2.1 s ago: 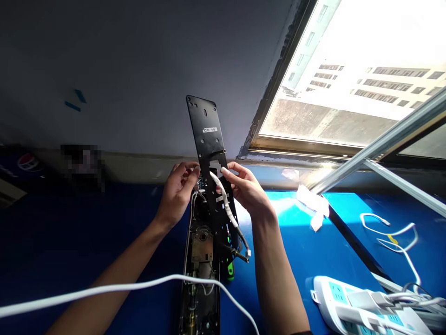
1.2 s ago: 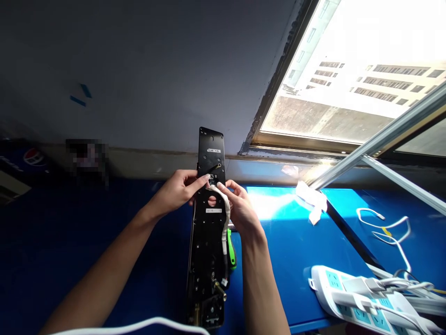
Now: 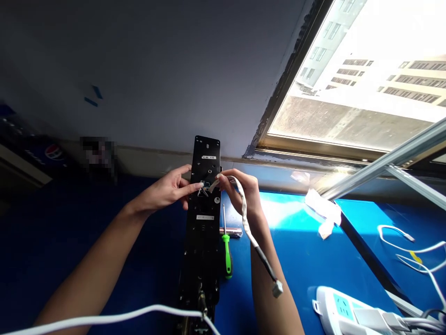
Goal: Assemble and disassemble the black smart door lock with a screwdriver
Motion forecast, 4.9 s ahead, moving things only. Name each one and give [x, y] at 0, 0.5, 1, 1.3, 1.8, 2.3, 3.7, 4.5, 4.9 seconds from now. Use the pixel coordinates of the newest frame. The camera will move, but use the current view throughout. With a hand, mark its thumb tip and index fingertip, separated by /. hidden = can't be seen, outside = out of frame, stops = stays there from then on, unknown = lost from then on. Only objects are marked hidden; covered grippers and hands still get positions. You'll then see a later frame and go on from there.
black lock back plate: [204, 228] [199, 236] [203, 240] [202, 242] [201, 253] [201, 245] [202, 249] stops
white-wrapped connector cable: [246, 223] [251, 224] [251, 226] [255, 225] [256, 246] [246, 261] [242, 260] [225, 255] [225, 255]
left hand: [207, 187]/[207, 178] [205, 196]/[205, 182] [206, 202]/[203, 181] [207, 206]/[204, 181] [206, 219]/[204, 196] [205, 213]/[198, 187] [206, 210]/[212, 185] [209, 208]/[208, 178] [209, 210]/[209, 177]
right hand: [217, 179]/[216, 183] [214, 189]/[214, 191] [214, 196]/[215, 199] [215, 200]/[217, 202] [212, 214]/[215, 215] [209, 218]/[213, 217] [205, 224]/[208, 222] [212, 208]/[225, 204] [219, 201]/[229, 211]

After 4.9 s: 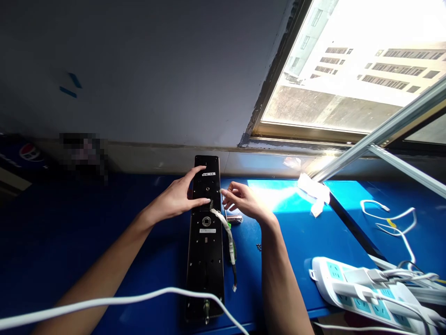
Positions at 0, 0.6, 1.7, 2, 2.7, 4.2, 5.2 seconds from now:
green and black screwdriver: [232, 244] [234, 237] [295, 205] [305, 213] [307, 242] [341, 226] [294, 153]
small black screw: hidden hidden hidden hidden hidden [257, 239] [222, 194]
left hand: [210, 199]/[207, 168] [209, 200]/[208, 166] [254, 243]/[253, 247] [255, 245]/[253, 249] [253, 258]/[251, 261] [261, 247]/[265, 242] [219, 199]/[220, 201]
right hand: [220, 190]/[229, 199] [226, 228]/[230, 220] [276, 192]/[283, 182] [284, 194]/[291, 189] [288, 216]/[291, 210] [348, 191]/[349, 193] [317, 110]/[317, 123]

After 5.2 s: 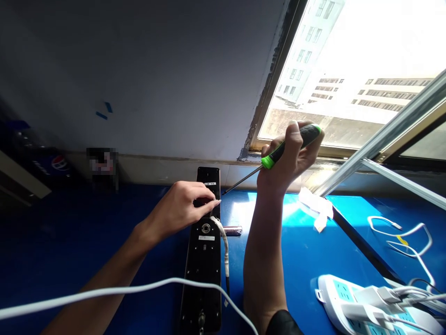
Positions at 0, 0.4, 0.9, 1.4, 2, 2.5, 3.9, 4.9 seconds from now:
green and black screwdriver: [275, 157] [267, 178] [262, 178] [257, 173] [232, 167] [227, 169] [227, 173] [228, 173]
small black screw: [220, 198] [219, 217] [216, 214] [215, 213] hidden hidden hidden hidden
left hand: [218, 203]/[218, 205] [216, 217]/[215, 221] [216, 219]/[217, 220] [217, 216]/[219, 221] [217, 206]/[221, 196] [218, 204]/[220, 189] [212, 200]/[207, 197] [213, 200]/[212, 197]
right hand: [292, 126]/[294, 135] [274, 147]/[280, 153] [268, 150]/[274, 152] [251, 152]/[269, 141] [227, 167]/[232, 143] [224, 166]/[223, 142] [227, 165]/[227, 148] [222, 169]/[224, 150]

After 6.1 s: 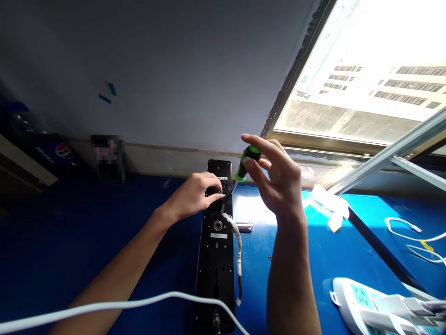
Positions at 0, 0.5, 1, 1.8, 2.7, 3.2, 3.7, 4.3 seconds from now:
green and black screwdriver: [245, 168] [245, 171] [245, 172] [302, 227] [318, 225] [311, 220] [309, 216] [309, 215]
left hand: [225, 195]/[225, 194] [226, 195]/[225, 194] [226, 195]/[225, 194] [265, 241]/[263, 243] [266, 255]/[261, 257] [266, 258]/[261, 259] [268, 255]/[265, 254] [268, 256]/[262, 253]
right hand: [244, 166]/[242, 136] [243, 176]/[237, 146] [242, 174]/[240, 152] [292, 226]/[296, 208] [313, 225]/[318, 208] [305, 220]/[311, 203] [304, 215]/[309, 199] [305, 213]/[311, 199]

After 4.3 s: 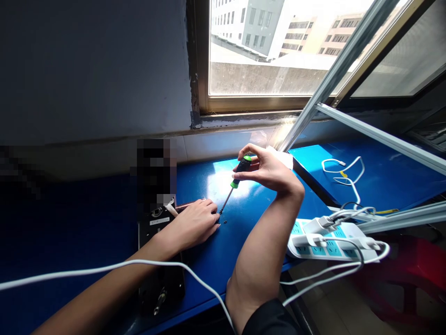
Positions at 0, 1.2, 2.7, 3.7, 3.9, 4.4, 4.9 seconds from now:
green and black screwdriver: [238, 178] [241, 178] [165, 150] [130, 162] [131, 163] [112, 168] [117, 171]
small black screw: [220, 213] [222, 214] [171, 200] hidden hidden hidden hidden
left hand: [219, 224]/[217, 223] [218, 214]/[219, 217] [172, 204]/[170, 206] [159, 214]/[165, 205] [158, 213]/[165, 204] [160, 214]/[153, 208] [165, 211]/[148, 210]
right hand: [232, 177]/[240, 162] [236, 178]/[244, 162] [162, 162]/[164, 118] [129, 171]/[114, 149] [129, 171]/[116, 148] [118, 161]/[79, 135] [125, 169]/[90, 144]

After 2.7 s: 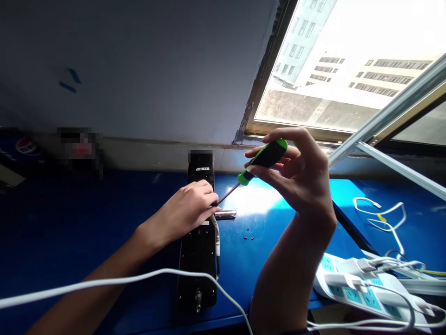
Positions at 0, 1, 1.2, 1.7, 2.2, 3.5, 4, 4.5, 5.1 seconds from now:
green and black screwdriver: [256, 167] [222, 170] [223, 171] [218, 173] [220, 176] [212, 161] [213, 165] [219, 164] [217, 164]
left hand: [218, 208]/[215, 210] [206, 215]/[210, 208] [205, 214]/[210, 207] [205, 215]/[197, 208] [210, 213]/[194, 209] [204, 204]/[203, 185] [204, 204]/[207, 189] [206, 203]/[205, 194] [207, 203]/[204, 195]
right hand: [249, 175]/[265, 144] [216, 176]/[215, 158] [217, 176]/[217, 158] [221, 169]/[204, 146] [223, 175]/[210, 154] [219, 151]/[205, 132] [214, 162]/[202, 138] [216, 162]/[209, 145] [221, 161]/[209, 132]

